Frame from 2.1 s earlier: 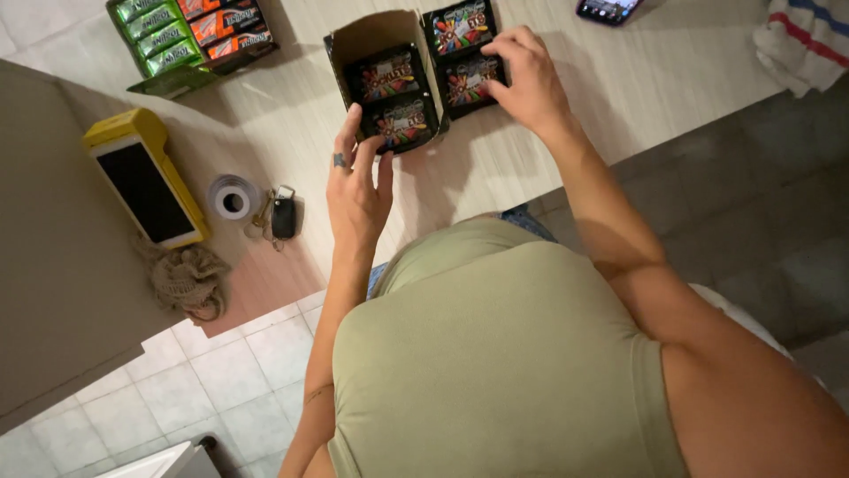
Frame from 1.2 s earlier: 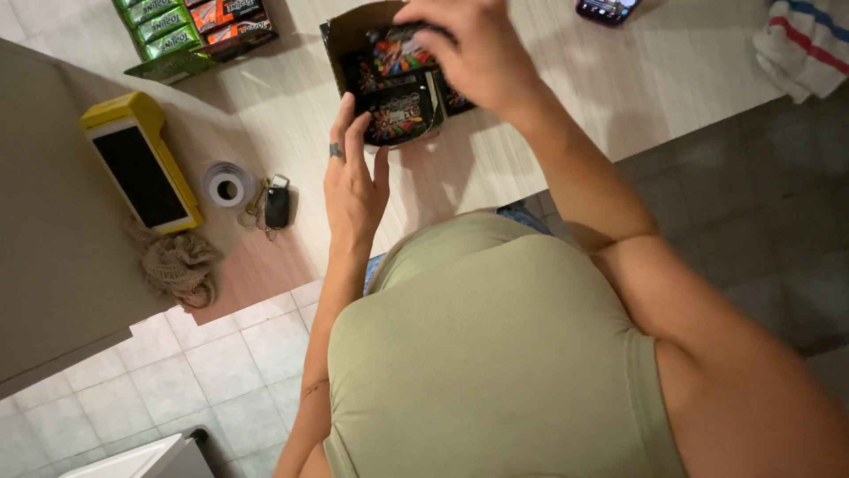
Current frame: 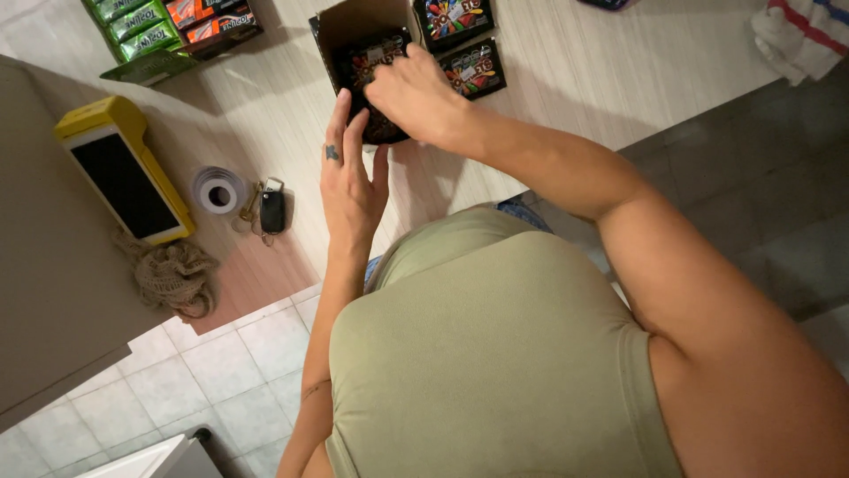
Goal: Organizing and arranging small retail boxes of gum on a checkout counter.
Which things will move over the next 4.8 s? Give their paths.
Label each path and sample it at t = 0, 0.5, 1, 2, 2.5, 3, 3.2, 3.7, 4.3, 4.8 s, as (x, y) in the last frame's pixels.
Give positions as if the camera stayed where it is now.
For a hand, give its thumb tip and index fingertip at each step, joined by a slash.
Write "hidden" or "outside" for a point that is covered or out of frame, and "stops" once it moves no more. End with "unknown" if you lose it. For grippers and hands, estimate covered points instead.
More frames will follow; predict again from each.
black Rocklets candy packet: (455, 15) (446, 18) (449, 17) hidden hidden hidden (371, 66) stops
black Rocklets candy packet: (472, 70) (472, 70) (472, 70) (472, 70) (472, 70) (472, 70) (472, 70) (475, 104) (354, 95) (376, 122)
left hand: (377, 143)/(367, 115) (378, 144)/(370, 118) (378, 146)/(368, 121) (375, 145)/(367, 124) (375, 144)/(369, 125) (374, 147)/(369, 127) (374, 148)/(369, 130) (382, 164)/(384, 139) (381, 163)/(376, 125) (372, 156)/(372, 120)
right hand: (401, 110)/(390, 106) (455, 39)/outside (457, 9)/outside (363, 45)/(355, 50) (373, 67)/(369, 78) (362, 84)/(358, 84) (430, 25)/(424, 24) (467, 94)/(484, 71) (388, 53)/(337, 46) (385, 95)/(377, 92)

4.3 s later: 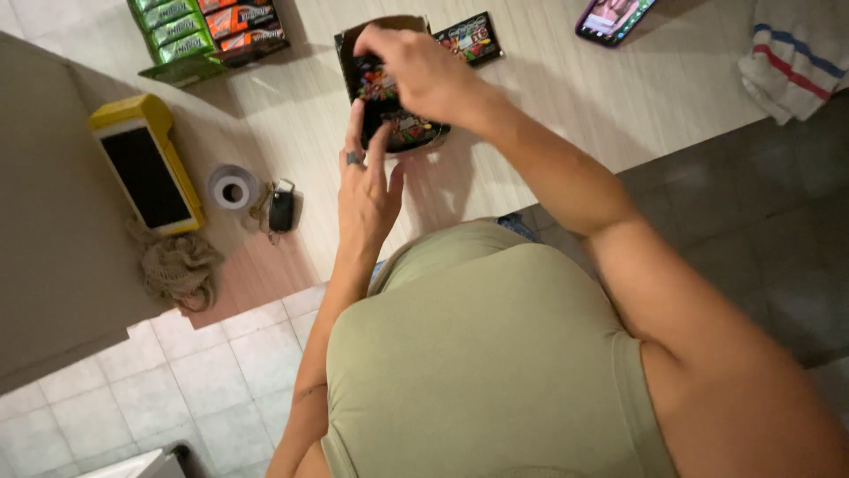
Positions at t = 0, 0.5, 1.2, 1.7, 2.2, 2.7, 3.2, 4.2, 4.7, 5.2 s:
black Rocklets candy packet: (379, 82) (392, 128) (403, 115) stops
black Rocklets candy packet: (468, 41) (468, 41) (458, 44) (462, 39) (378, 36) (379, 76) (376, 78) (388, 72) (394, 77) (394, 77)
left hand: (392, 168)/(391, 131) (385, 161)/(387, 126) (376, 156)/(385, 125) (388, 155)/(388, 133) (384, 153)/(388, 138) (383, 156)/(390, 137) (385, 154)/(390, 138) (384, 156)/(392, 138) (387, 154)/(392, 139) (390, 151)/(387, 131)
right hand: (407, 66)/(362, 57) (400, 109)/(393, 106) (472, 63)/(452, 13) (475, 41)/(474, 29) (394, 34)/(382, 21) (400, 54)/(394, 61) (407, 83)/(406, 98) (414, 105)/(405, 105) (398, 60)/(378, 27) (427, 29)/(422, 24)

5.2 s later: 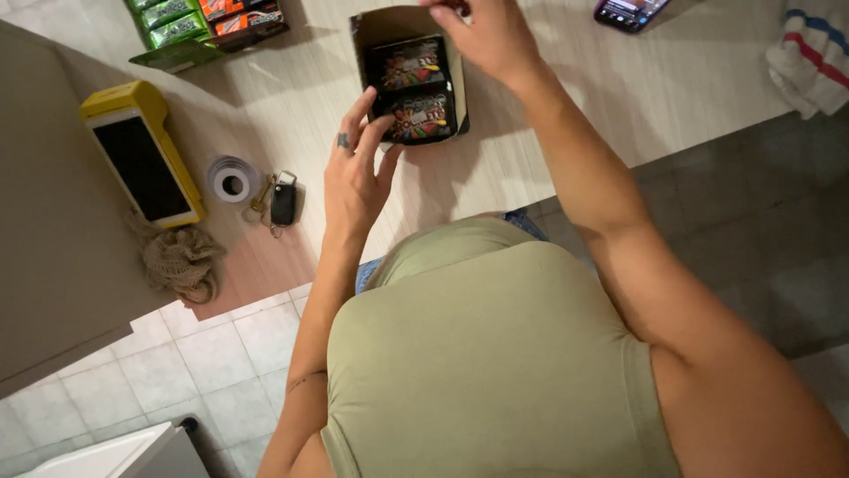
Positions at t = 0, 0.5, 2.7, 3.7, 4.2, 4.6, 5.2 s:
open black cardboard candy box: (410, 76) (418, 87) outside hidden hidden hidden hidden
black Mentho Plus display box: hidden hidden hidden outside (440, 361) (497, 191) (413, 83)
left hand: (394, 143)/(392, 123) (370, 120)/(357, 93) outside outside (437, 406)/(489, 347) (455, 263)/(481, 245) (397, 96)/(399, 73)
right hand: (435, 10)/(430, 4) (474, 102)/(479, 54) unknown

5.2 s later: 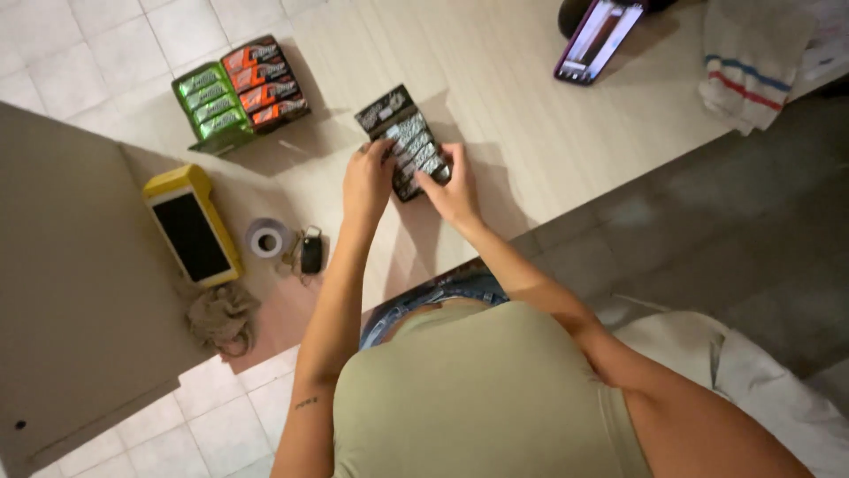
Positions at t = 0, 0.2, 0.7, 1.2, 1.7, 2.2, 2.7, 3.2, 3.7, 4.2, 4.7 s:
black Mentho Plus display box: (405, 146) (414, 149) (424, 145) (419, 149) stops
black Mentho Plus stick pack: hidden hidden (430, 141) (472, 121) (466, 123) (470, 122) (462, 124) (457, 102) stops
black Mentho Plus stick pack: hidden hidden hidden hidden hidden (458, 154) (468, 139) (463, 114) stops
black Mentho Plus stick pack: hidden hidden hidden hidden hidden hidden hidden hidden (456, 156) (470, 137) (468, 128)
left hand: (392, 158)/(392, 140) (400, 160)/(395, 142) (415, 151)/(410, 129) (415, 176)/(411, 147) (402, 176)/(422, 134) (428, 173)/(445, 130) (412, 197)/(425, 175) (398, 195)/(418, 159) (428, 181)/(433, 149) (425, 196)/(429, 177) (408, 190)/(424, 161)
right hand: (411, 173)/(438, 146) (424, 178)/(446, 155) (457, 158)/(453, 133) (478, 127)/(474, 111) (467, 141)/(464, 118) (462, 153)/(451, 147) (471, 145)/(467, 126) (463, 118)/(455, 106) (456, 161)/(447, 148) (476, 143)/(474, 122) (470, 134)/(461, 105)

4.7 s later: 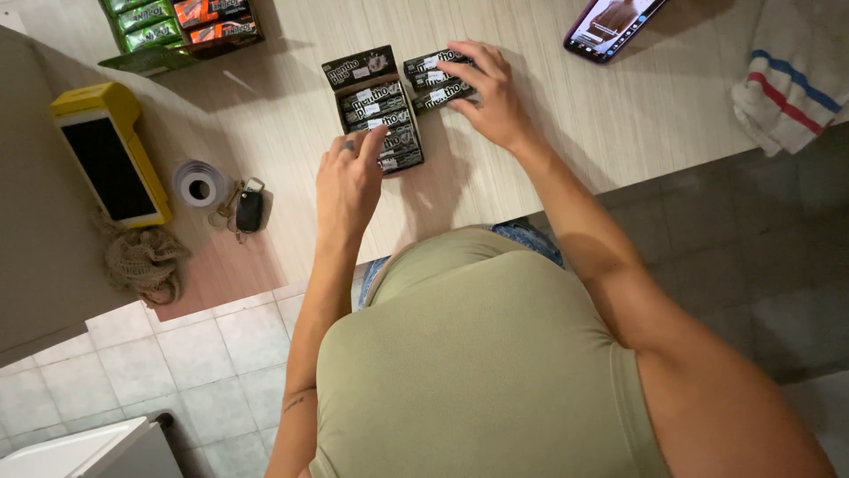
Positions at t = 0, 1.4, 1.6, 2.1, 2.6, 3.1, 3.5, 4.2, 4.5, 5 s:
black Mentho Plus stick pack: hidden hidden hidden hidden hidden hidden hidden (410, 135) (457, 128) (447, 122)
left hand: (360, 160)/(381, 130) (355, 127)/(367, 104) (353, 118)/(364, 104) (356, 114)/(360, 93) (372, 96)/(370, 101) (409, 112)/(369, 95) (404, 116)/(364, 89) (416, 130)/(375, 113) (355, 145)/(361, 141) (345, 150)/(364, 130)
right hand: (448, 102)/(439, 65) (453, 110)/(459, 94) (455, 114)/(459, 97) (461, 118)/(462, 110) (435, 136)/(433, 130) (449, 136)/(445, 132) (441, 136)/(440, 136) (412, 136)/(409, 123) (461, 138)/(464, 116) (456, 128)/(460, 113)

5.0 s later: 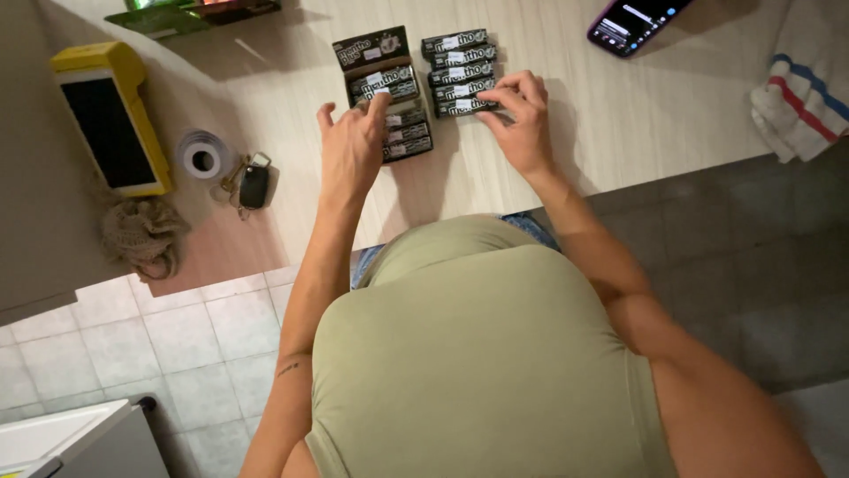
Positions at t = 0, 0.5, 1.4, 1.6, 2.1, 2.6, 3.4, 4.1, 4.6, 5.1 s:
black Mentho Plus stick pack: hidden (472, 133) (474, 115) (474, 115) (474, 115) (474, 115) (474, 115) (474, 115) (474, 115) hidden
black Mentho Plus stick pack: hidden hidden hidden hidden hidden (418, 133) (464, 84) (459, 52) stops
black Mentho Plus stick pack: hidden hidden hidden hidden hidden hidden hidden (404, 92) (404, 97) (456, 110)
left hand: (360, 129)/(381, 108) (433, 137)/(445, 114) (388, 134)/(403, 102) (395, 128)/(405, 98) (448, 147)/(459, 130) (394, 142)/(408, 131) (425, 104)/(422, 88) (371, 108)/(392, 78) (367, 116)/(383, 98) (439, 110)/(438, 95)
right hand: (474, 113)/(480, 97) (479, 133)/(479, 117) (617, 56)/(676, 8) (557, 80)/(601, 41) (470, 155)/(474, 136) (484, 137)/(490, 123) (473, 92)/(476, 70) (472, 66)/(478, 31) (483, 56)/(490, 30) (461, 115)/(448, 83)

